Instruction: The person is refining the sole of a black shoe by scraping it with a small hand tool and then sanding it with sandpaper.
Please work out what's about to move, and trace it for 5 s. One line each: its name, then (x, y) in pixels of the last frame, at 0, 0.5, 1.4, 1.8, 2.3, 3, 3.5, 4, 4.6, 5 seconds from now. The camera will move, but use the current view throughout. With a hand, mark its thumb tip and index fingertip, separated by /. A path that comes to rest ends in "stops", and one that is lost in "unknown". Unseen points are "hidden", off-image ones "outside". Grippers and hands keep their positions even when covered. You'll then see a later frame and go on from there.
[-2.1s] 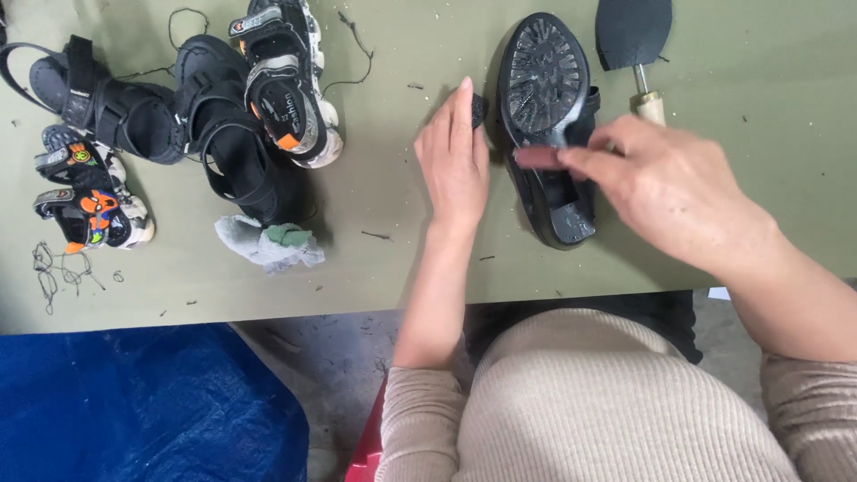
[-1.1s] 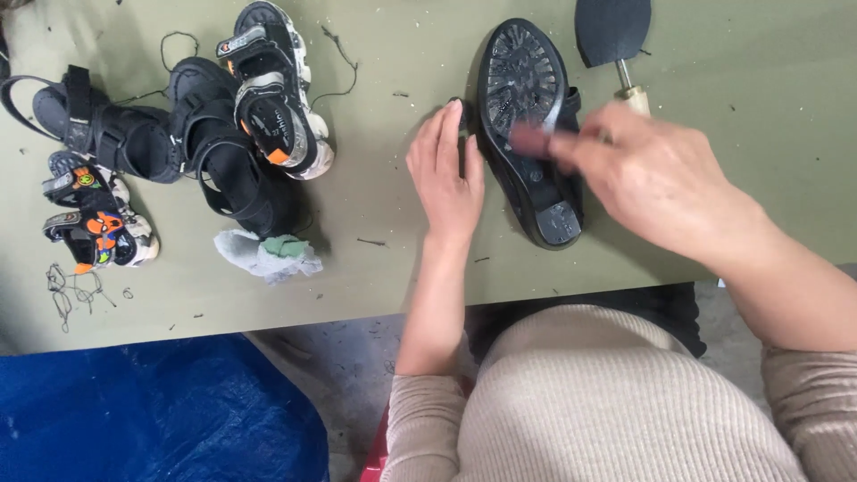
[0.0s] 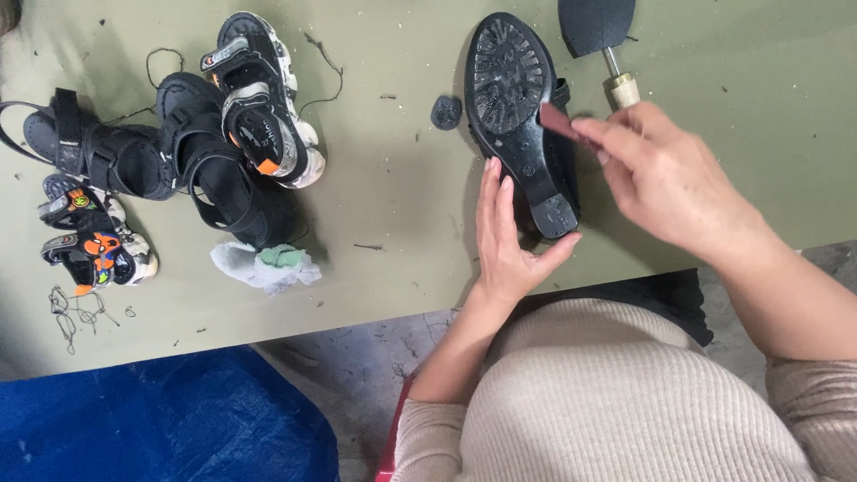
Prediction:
reddish-brown folded sandpaper: (560, 123) (569, 105) (523, 150) (501, 157) (486, 100) (517, 25) (525, 58) (509, 91) (511, 113) (497, 131)
left hand: (578, 231)/(506, 181) (577, 230)/(510, 181) (575, 233)/(506, 183) (571, 231)/(528, 195) (574, 231)/(537, 194) stops
right hand: (608, 153)/(580, 118) (613, 136)/(590, 106) (592, 155)/(530, 143) (549, 164)/(502, 150) (529, 78)/(492, 95) (593, 35)/(521, 23) (615, 71)/(550, 53) (563, 104)/(513, 86) (560, 132)/(526, 112) (540, 155)/(513, 134)

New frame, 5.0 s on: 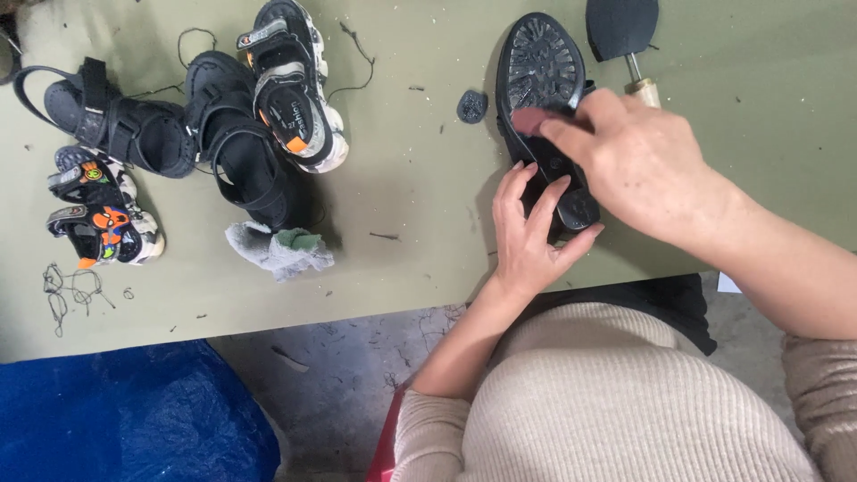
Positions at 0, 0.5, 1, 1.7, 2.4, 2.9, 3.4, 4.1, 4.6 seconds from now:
reddish-brown folded sandpaper: (532, 120) (534, 121) (564, 147) (569, 176) (578, 167) (580, 165) (578, 175) (594, 138) (593, 174)
black heeled shoe: (544, 126) (545, 128) (549, 124) (555, 125) (555, 128) (555, 129) (560, 131) stops
left hand: (599, 221)/(565, 179) (599, 222)/(566, 180) (600, 222)/(557, 184) (604, 223)/(531, 168) (596, 228)/(571, 190) stops
right hand: (572, 146)/(548, 124) (576, 147)/(531, 112) (636, 154)/(572, 146) (645, 176)/(592, 173) (638, 172)/(603, 168) (640, 173)/(604, 166) (634, 187)/(600, 173) (627, 175)/(600, 145) (623, 209)/(599, 179)

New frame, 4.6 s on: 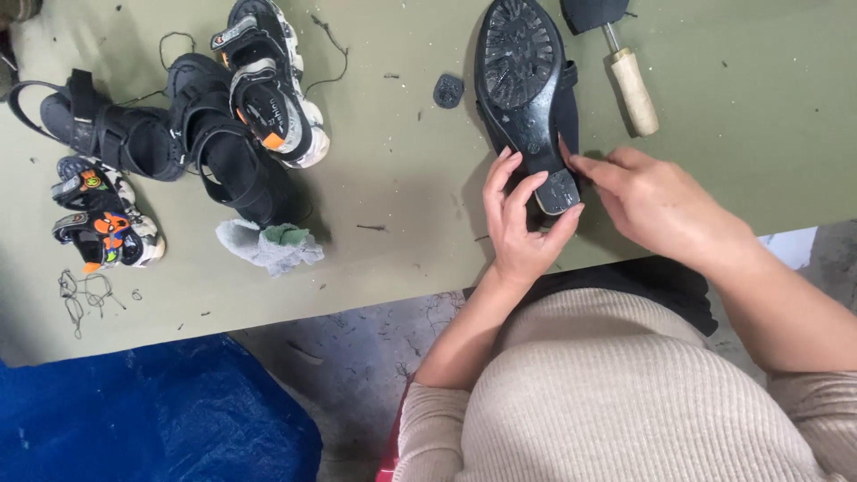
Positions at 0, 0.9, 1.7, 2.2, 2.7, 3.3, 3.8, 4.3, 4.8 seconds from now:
reddish-brown folded sandpaper: (566, 153) (587, 219) (589, 231) (546, 126) (534, 111) (520, 92) (532, 119) (513, 106) (515, 190)
black heeled shoe: (528, 107) (531, 109) (530, 111) (526, 113) (532, 144) (531, 100) (528, 102) (534, 102) (525, 114)
left hand: (576, 201)/(542, 175) (578, 202)/(544, 180) (579, 201)/(544, 178) (582, 225)/(539, 199) (563, 218)/(510, 185) (560, 216)/(478, 192) (563, 218)/(473, 192) (557, 219)/(486, 191) (557, 218)/(490, 192)
right hand: (598, 187)/(573, 157) (611, 239)/(587, 213) (610, 249)/(584, 231) (612, 121)/(580, 120) unknown

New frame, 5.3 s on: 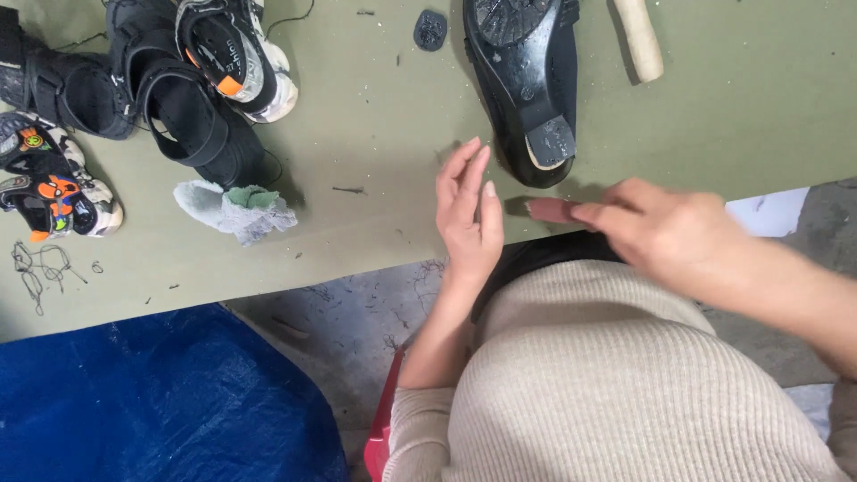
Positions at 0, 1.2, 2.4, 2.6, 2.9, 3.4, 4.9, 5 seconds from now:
reddish-brown folded sandpaper: (552, 210) (618, 175) (591, 74) (584, 42) (560, 94) outside (449, 15) (455, 11)
black heeled shoe: (522, 64) (522, 64) (528, 55) (525, 53) (525, 50) (525, 39) (512, 58) (510, 58)
left hand: (486, 184)/(485, 153) (562, 171)/(544, 141) (564, 162)/(547, 132) stops
right hand: (606, 225)/(576, 208) (645, 203)/(633, 170) (616, 104)/(600, 76) (607, 76)/(593, 45) (600, 118)/(576, 97) (604, 43)/(582, 16) (472, 16)/(477, 11) (463, 24)/(490, 11)

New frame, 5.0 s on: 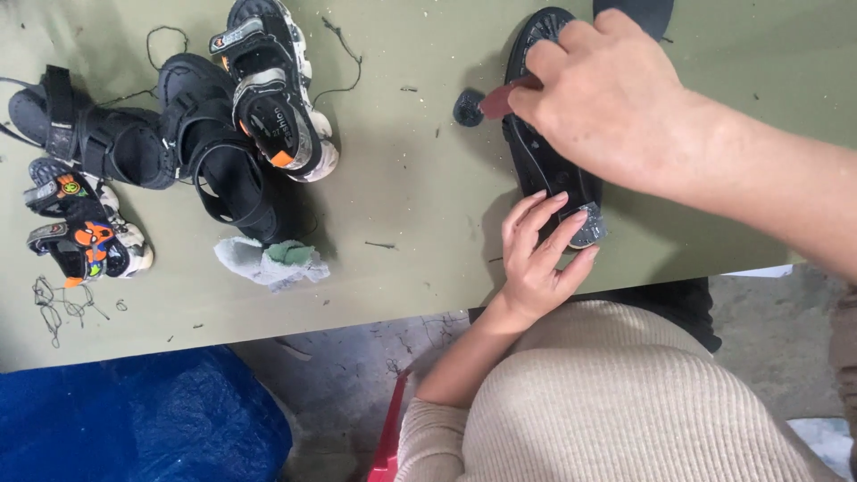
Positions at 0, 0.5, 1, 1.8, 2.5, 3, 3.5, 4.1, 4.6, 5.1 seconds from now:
reddish-brown folded sandpaper: (499, 102) (528, 16) (591, 40) (507, 101) (535, 159) (618, 90) outside (602, 70) (584, 150) (562, 169)
black heeled shoe: (546, 142) (553, 136) (556, 133) (551, 139) (554, 136) (556, 139) (560, 137) stops
right hand: (506, 113)/(532, 103) (595, 28)/(579, 40) (647, 59)/(626, 47) (555, 115)/(527, 99) (526, 171)/(583, 173) (643, 92)/(633, 87) (626, 25)/(564, 8) (659, 101)/(628, 75) (633, 188)/(607, 159) (633, 185)/(588, 170)

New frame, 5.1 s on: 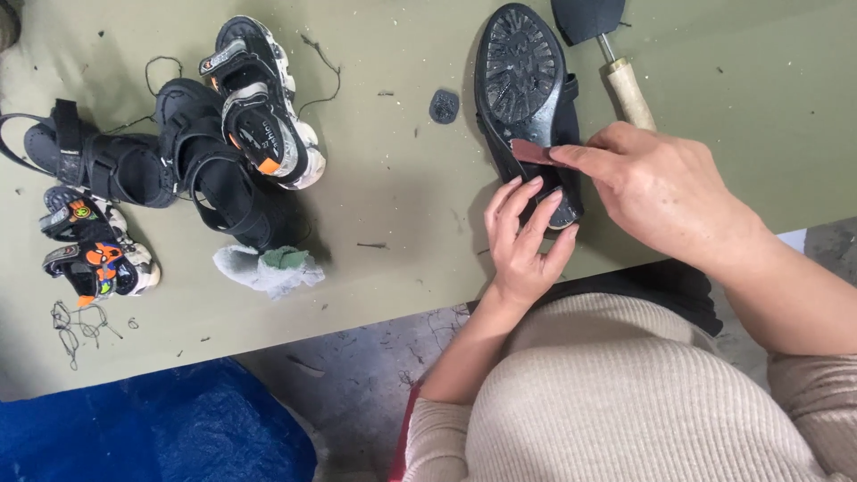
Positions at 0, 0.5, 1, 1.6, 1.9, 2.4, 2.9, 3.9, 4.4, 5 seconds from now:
reddish-brown folded sandpaper: (533, 153) (581, 81) (576, 29) (562, 55) (551, 130) (533, 163) (513, 164) (468, 49) (522, 5) (547, 118)
right hand: (602, 161)/(558, 151) (644, 105)/(613, 83) (634, 45)/(605, 31) (615, 77)/(584, 58) (604, 155)/(573, 139) (593, 166)/(559, 155) (562, 158)/(534, 154) (532, 37)/(474, 54) outside/(583, 19) (604, 102)/(579, 108)

